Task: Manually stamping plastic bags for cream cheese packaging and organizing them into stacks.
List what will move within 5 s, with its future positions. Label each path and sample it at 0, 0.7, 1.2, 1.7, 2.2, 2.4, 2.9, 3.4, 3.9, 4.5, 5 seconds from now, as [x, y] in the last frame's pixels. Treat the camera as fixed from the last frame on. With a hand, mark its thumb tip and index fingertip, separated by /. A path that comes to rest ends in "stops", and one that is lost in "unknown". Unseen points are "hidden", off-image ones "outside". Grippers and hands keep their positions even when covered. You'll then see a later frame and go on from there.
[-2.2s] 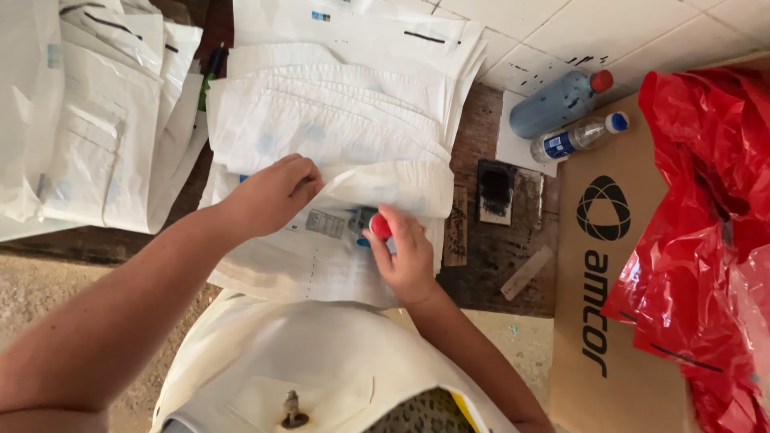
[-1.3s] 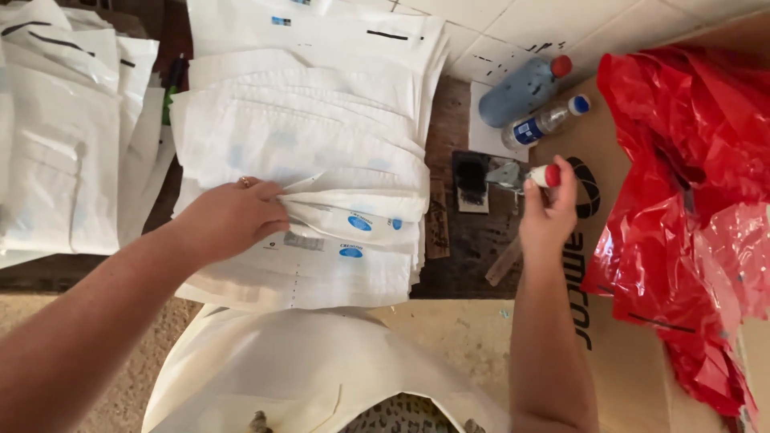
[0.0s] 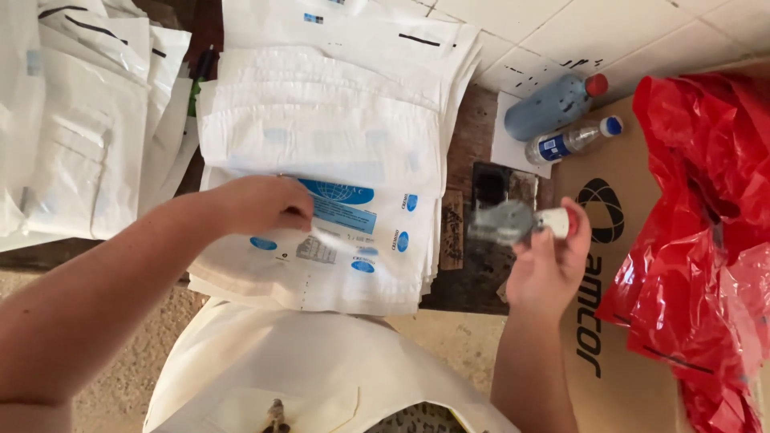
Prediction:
date stamp with red and white handle: [525, 223] [399, 218] [411, 274] [412, 225] [473, 272] [402, 268] [380, 238] [471, 260] [354, 236] [534, 170] [514, 172]
left hand: [310, 225]/[306, 221] [267, 248]/[267, 233] [268, 201]/[275, 203] [293, 231]/[318, 200] [288, 222]/[293, 226] [259, 119]/[255, 106] [262, 299]/[285, 276] [268, 175]/[276, 165] [284, 248]/[296, 230] [285, 244]/[283, 239] [267, 117]/[252, 93]
right hand: [538, 229]/[564, 202] [406, 225]/[428, 193] [414, 288]/[444, 249] [420, 236]/[447, 206] [490, 281]/[526, 254] [401, 280]/[427, 248] [384, 247]/[404, 216] [491, 270]/[513, 233] [348, 246]/[359, 220] [540, 175]/[571, 152] [521, 179]/[542, 154]

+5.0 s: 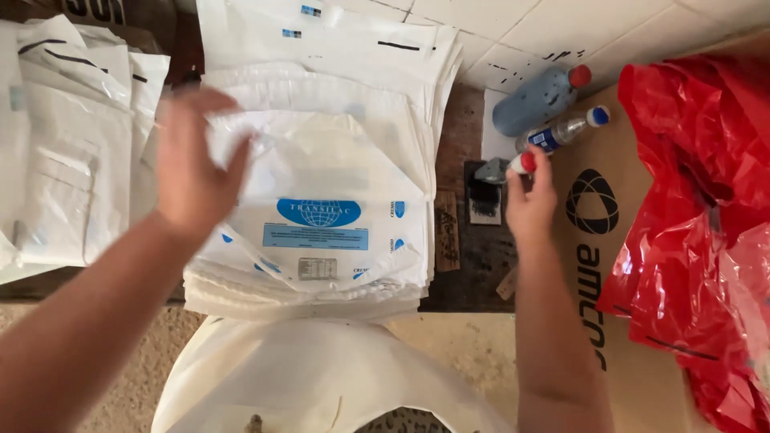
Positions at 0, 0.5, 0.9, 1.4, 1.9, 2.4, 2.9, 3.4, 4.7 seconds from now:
date stamp with red and white handle: [504, 168] [373, 243] [415, 216] [369, 250] [434, 233] [459, 246] [453, 249] [362, 238] [362, 240]
bunch of white plastic bags with blue logos: [313, 202] [312, 202] [310, 205] [309, 210] [309, 209] [281, 221] [311, 210] stops
left hand: [249, 128]/[232, 106] [271, 282]/[266, 276] [264, 278]/[278, 272] [260, 273]/[286, 263] [263, 177]/[281, 171] outside/[304, 412] [265, 269]/[266, 262] [289, 264]/[300, 233] [295, 289]/[298, 266]
right hand: [511, 174]/[531, 149] [372, 255]/[382, 224] [428, 224]/[453, 191] [363, 262]/[374, 236] [449, 241]/[474, 211] [475, 256]/[502, 232] [465, 258]/[495, 230] [360, 249]/[372, 221] [359, 251]/[371, 220]

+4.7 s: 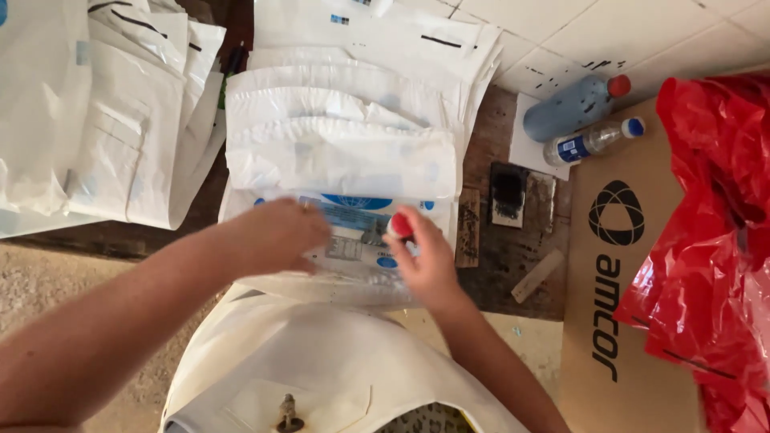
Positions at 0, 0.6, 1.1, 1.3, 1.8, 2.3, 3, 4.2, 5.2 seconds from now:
date stamp with red and white handle: [389, 227] [430, 250] [406, 221] [463, 214] [387, 244] [488, 197] [533, 172] [470, 237] [474, 229]
left hand: [320, 270]/[323, 248] [315, 218]/[309, 204] [312, 274]/[311, 268] [310, 264]/[311, 254] [333, 147]/[323, 127] [311, 274]/[312, 262] [294, 139]/[301, 126] [292, 261]/[288, 250] [292, 264]/[287, 251]
right hand: [384, 238]/[400, 209] [438, 264]/[464, 230] [413, 226]/[430, 195] [474, 223]/[503, 194] [382, 253]/[394, 230] [495, 209]/[527, 180] [535, 178]/[556, 152] [481, 248]/[515, 221] [490, 239]/[518, 211]

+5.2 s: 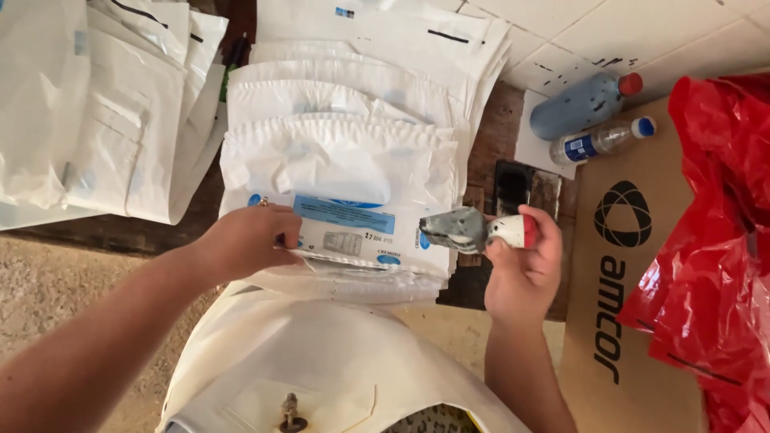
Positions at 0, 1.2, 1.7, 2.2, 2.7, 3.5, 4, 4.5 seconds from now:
date stamp with red and white handle: [479, 230] [410, 251] [433, 212] [558, 181] [539, 173] [409, 230] [414, 254] [449, 221]
left hand: [293, 261]/[289, 248] [314, 167]/[306, 166] [303, 255]/[299, 245] [314, 173]/[313, 172] [316, 283]/[326, 258] [294, 263]/[297, 261] [304, 180]/[293, 177] [306, 258]/[310, 256]
right hand: [495, 240]/[525, 212] [414, 264]/[432, 235] [444, 221]/[470, 189] [564, 189]/[594, 163] [543, 178]/[568, 155] [413, 239]/[434, 206] [418, 267]/[436, 237] [463, 232]/[491, 200]

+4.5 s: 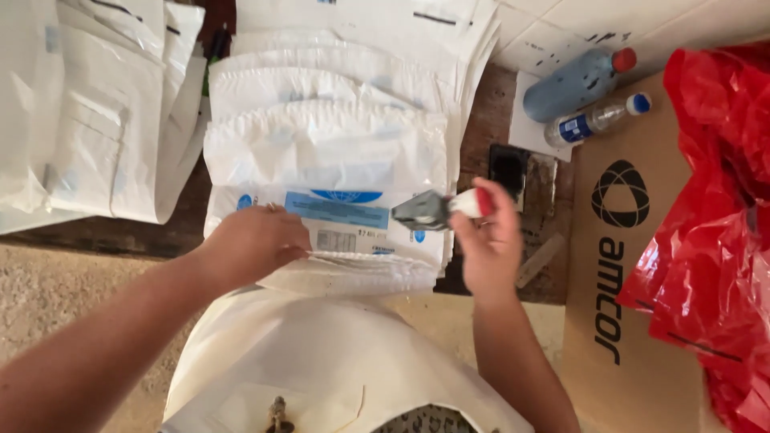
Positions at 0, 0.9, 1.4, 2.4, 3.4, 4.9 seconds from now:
date stamp with red and white handle: [442, 207] [393, 204] [458, 235] [554, 161] [407, 227] [449, 204]
left hand: [299, 251]/[303, 249] [311, 255]/[302, 247] [311, 242]/[304, 231] [305, 261]/[297, 252] [302, 260]/[304, 246] [302, 250]/[295, 241]
right hand: [456, 218]/[483, 184] [388, 210]/[401, 176] [470, 246]/[505, 208] [563, 167]/[592, 143] [408, 243]/[428, 211] [465, 215]/[491, 182]

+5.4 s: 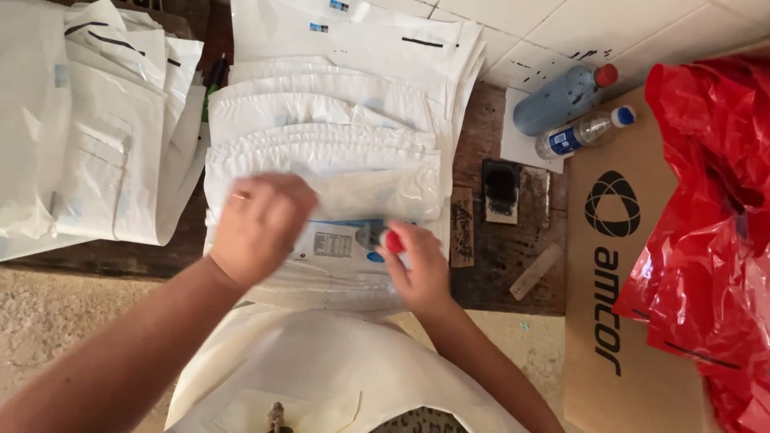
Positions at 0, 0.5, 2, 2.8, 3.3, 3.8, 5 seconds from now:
date stamp with red and white handle: [385, 238] [435, 220] [537, 175] [540, 164] [377, 229] [458, 215] [532, 174]
left hand: [303, 199]/[301, 189] [293, 272]/[291, 269] [301, 264]/[291, 251] [324, 240]/[296, 236] [324, 254]/[327, 237] [290, 266]/[282, 260] [295, 257]/[300, 245]
right hand: [377, 249]/[389, 224] [446, 230]/[470, 202] [541, 182]/[565, 156] [553, 170]/[583, 148] [371, 240]/[382, 212] [474, 223]/[498, 194] [539, 179]/[566, 154]

